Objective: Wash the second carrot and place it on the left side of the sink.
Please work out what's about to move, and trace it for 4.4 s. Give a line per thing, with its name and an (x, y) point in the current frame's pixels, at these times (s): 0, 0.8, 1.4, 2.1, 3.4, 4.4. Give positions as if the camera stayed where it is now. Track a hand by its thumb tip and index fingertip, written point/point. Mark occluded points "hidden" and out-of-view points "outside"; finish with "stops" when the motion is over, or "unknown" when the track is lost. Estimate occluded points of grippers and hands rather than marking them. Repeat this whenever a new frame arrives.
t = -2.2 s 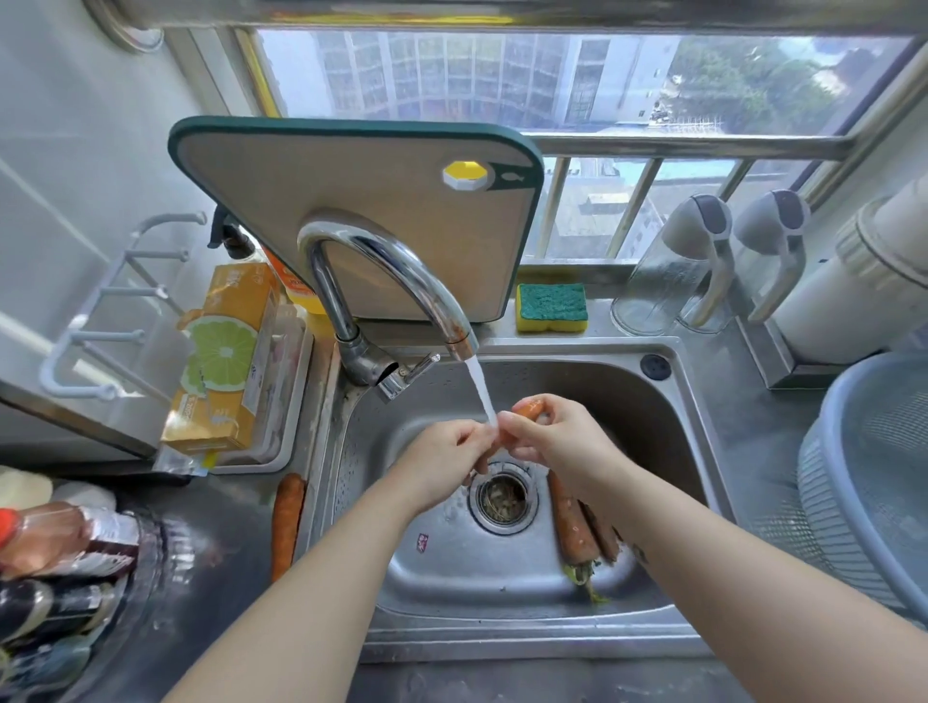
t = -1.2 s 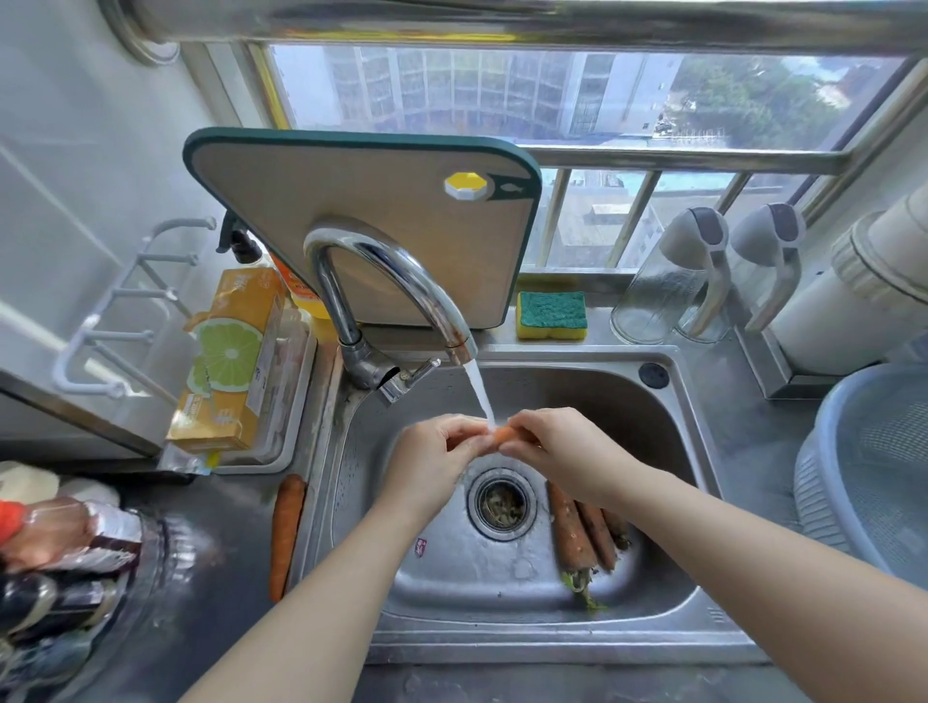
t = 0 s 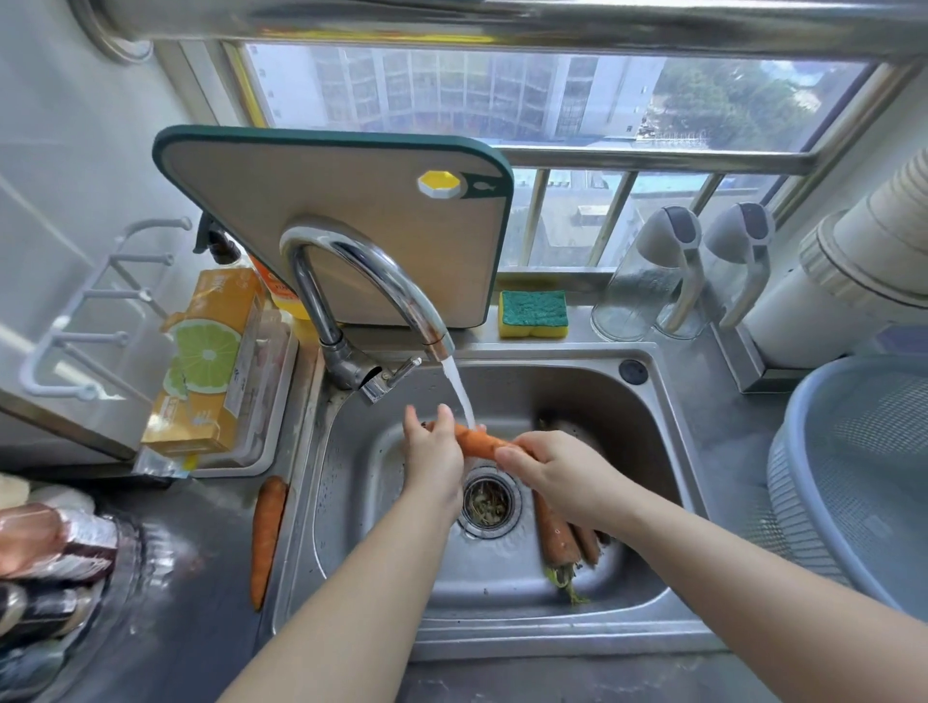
long slender carrot: (500, 448) (508, 447) (485, 447) (491, 443) (480, 437) (486, 432)
left hand: (442, 403)/(408, 398) (440, 404)/(419, 395) (439, 407)/(468, 426) (479, 417)/(472, 420) (474, 452)/(491, 432) (486, 398)/(489, 447)
right hand: (494, 442)/(514, 473) (514, 455)/(521, 467) (474, 440)/(494, 471) (487, 447)/(508, 468) (468, 448)/(512, 443) (487, 439)/(502, 412)

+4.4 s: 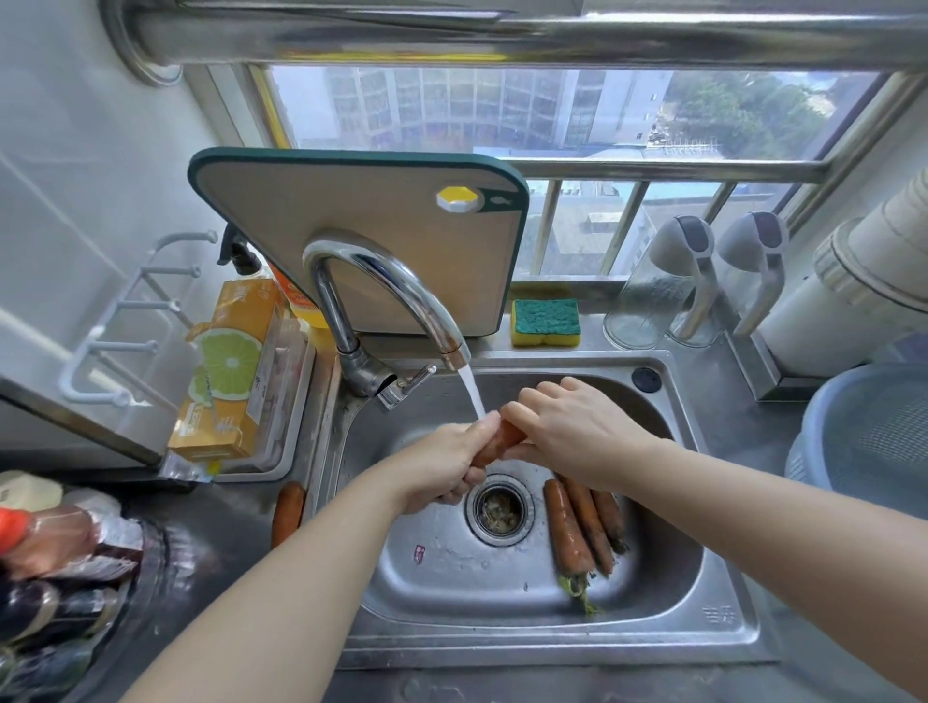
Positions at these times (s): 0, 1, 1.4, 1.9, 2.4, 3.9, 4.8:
long slender carrot: (500, 439) (516, 445) (519, 447) (520, 449) (515, 463) (502, 463) (504, 459)
left hand: (501, 405)/(504, 454) (476, 419)/(503, 435) (488, 423)/(503, 422) (462, 399)/(483, 424) (477, 418)/(493, 407) (475, 415)/(499, 429) (456, 401)/(503, 411)
right hand: (502, 446)/(516, 420) (511, 457)/(525, 453) (499, 436)/(516, 460) (491, 450)/(490, 424) (486, 423)/(458, 427) (490, 472)/(462, 439) (479, 444)/(482, 467)

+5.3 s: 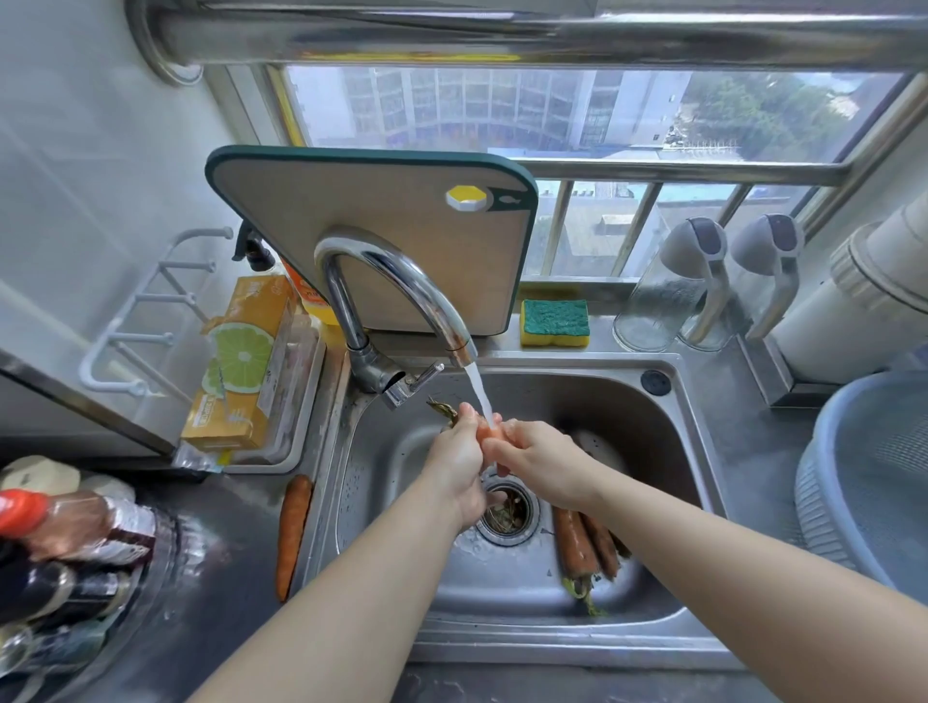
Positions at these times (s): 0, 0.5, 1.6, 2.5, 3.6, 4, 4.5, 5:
long slender carrot: (509, 458) (508, 457) (506, 453) (508, 437) (466, 473) (479, 465) (484, 465) (488, 463)
left hand: (464, 403)/(510, 416) (474, 412)/(495, 418) (453, 401)/(473, 399) (459, 441)/(469, 424) (479, 466)/(468, 453) (494, 457)/(487, 424) (507, 454)/(499, 430) (510, 450)/(512, 423)
right hand: (484, 437)/(491, 465) (484, 424)/(477, 456) (506, 435)/(495, 474) (544, 424)/(541, 406) (470, 419)/(456, 431) (497, 401)/(476, 433) (491, 397)/(474, 426) (496, 400)/(481, 431)

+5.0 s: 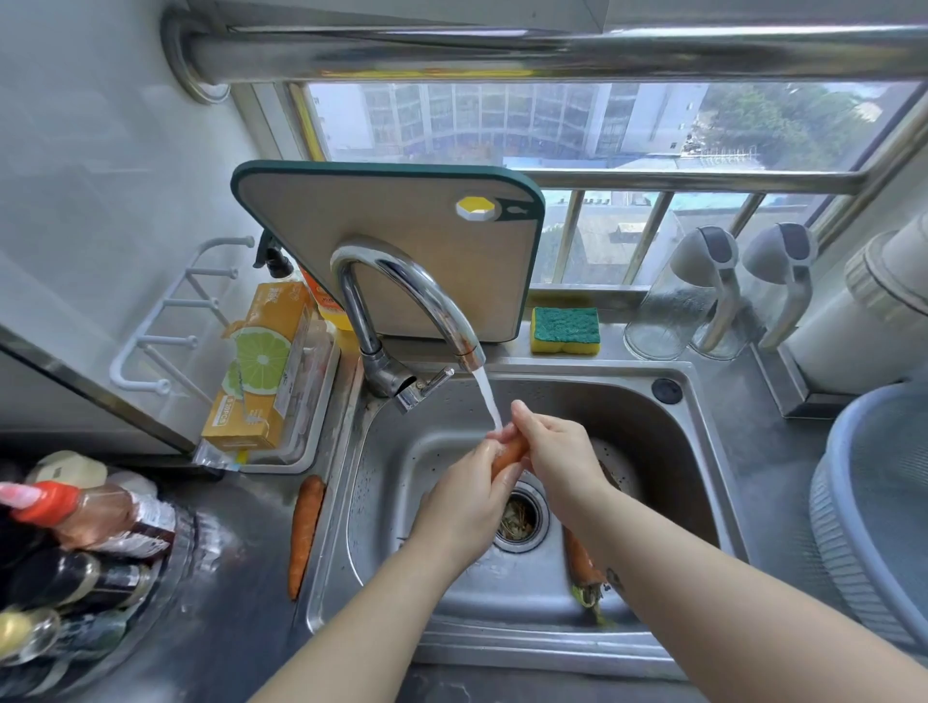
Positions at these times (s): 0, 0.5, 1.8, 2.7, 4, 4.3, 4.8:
long slender carrot: (496, 467) (473, 504) (506, 466) (473, 444) (472, 482) (470, 494) (459, 504)
left hand: (517, 454)/(520, 428) (490, 411)/(507, 465) (462, 425)/(464, 413) (464, 425)/(436, 418) (486, 418)/(511, 451) (515, 433)/(518, 446) (520, 465)/(514, 456)
right hand: (504, 405)/(489, 435) (493, 421)/(479, 425) (498, 484)/(500, 462) (483, 430)/(502, 462) (502, 419)/(489, 428) (497, 421)/(503, 446) (495, 448)/(487, 448)

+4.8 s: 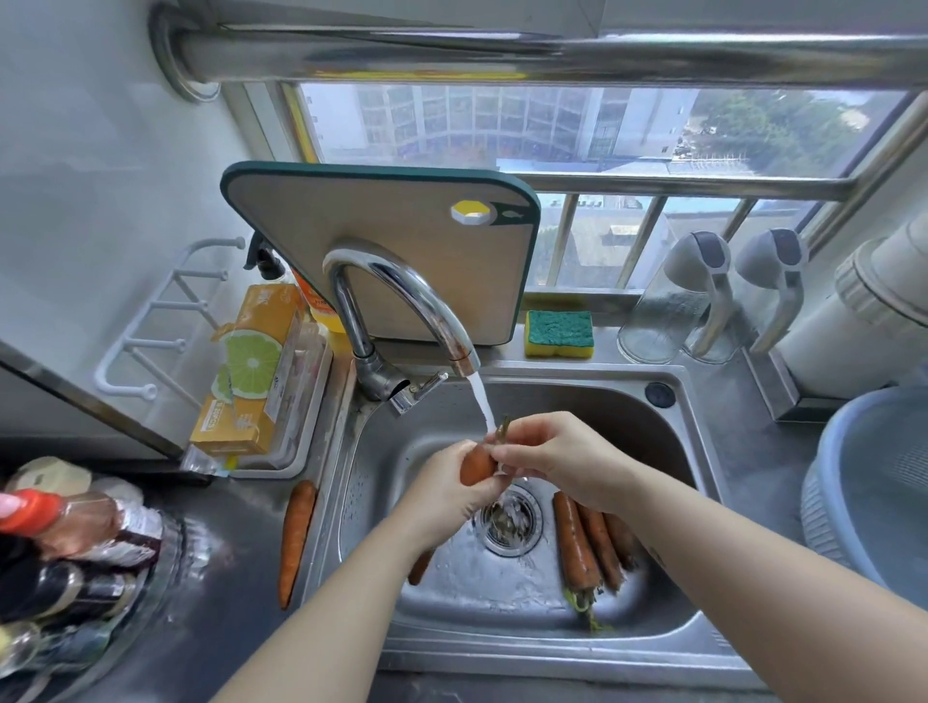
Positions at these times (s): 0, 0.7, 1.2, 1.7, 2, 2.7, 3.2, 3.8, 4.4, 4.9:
long slender carrot: (452, 510) (472, 494) (460, 483) (475, 492) (465, 508) (459, 497) (469, 475) (507, 433) (444, 469) (429, 490)
left hand: (514, 470)/(508, 461) (518, 476)/(516, 453) (487, 444)/(495, 446) (472, 426)/(497, 473) (475, 411)/(511, 471) (501, 485)/(492, 454) (499, 448)/(505, 437) (482, 447)/(491, 433) (462, 469)/(455, 452) (438, 449)/(457, 460)
right hand: (489, 453)/(481, 453) (480, 427)/(491, 458) (499, 426)/(486, 432) (478, 441)/(478, 443) (479, 425)/(473, 448) (519, 424)/(510, 441) (496, 418)/(486, 433) (567, 382)/(558, 392) (472, 418)/(461, 426) (468, 433)/(470, 453)

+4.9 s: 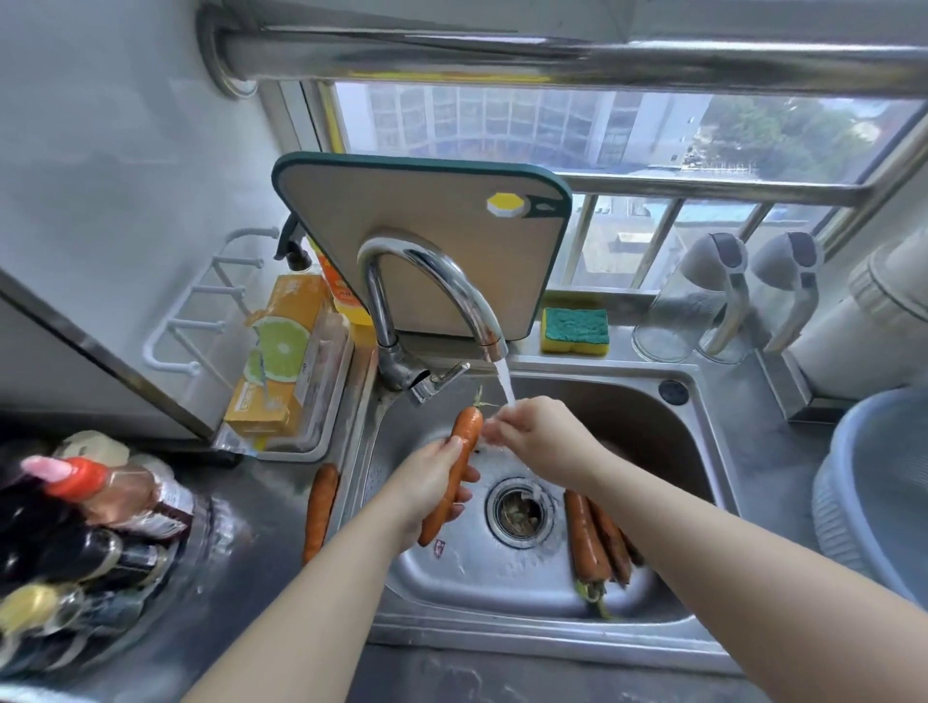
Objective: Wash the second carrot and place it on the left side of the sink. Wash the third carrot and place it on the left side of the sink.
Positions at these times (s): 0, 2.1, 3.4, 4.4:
long slender carrot: (452, 473) (300, 520) stops
short thick carrot with green stem: (584, 539) (575, 521) (518, 451) (520, 440)
left hand: (461, 434)/(479, 446) (477, 500)/(482, 487) (468, 386)/(468, 397) (514, 448)/(495, 422)
right hand: (490, 420)/(491, 439) (567, 550)/(563, 509) (526, 486)/(527, 466) (548, 483)/(538, 451)

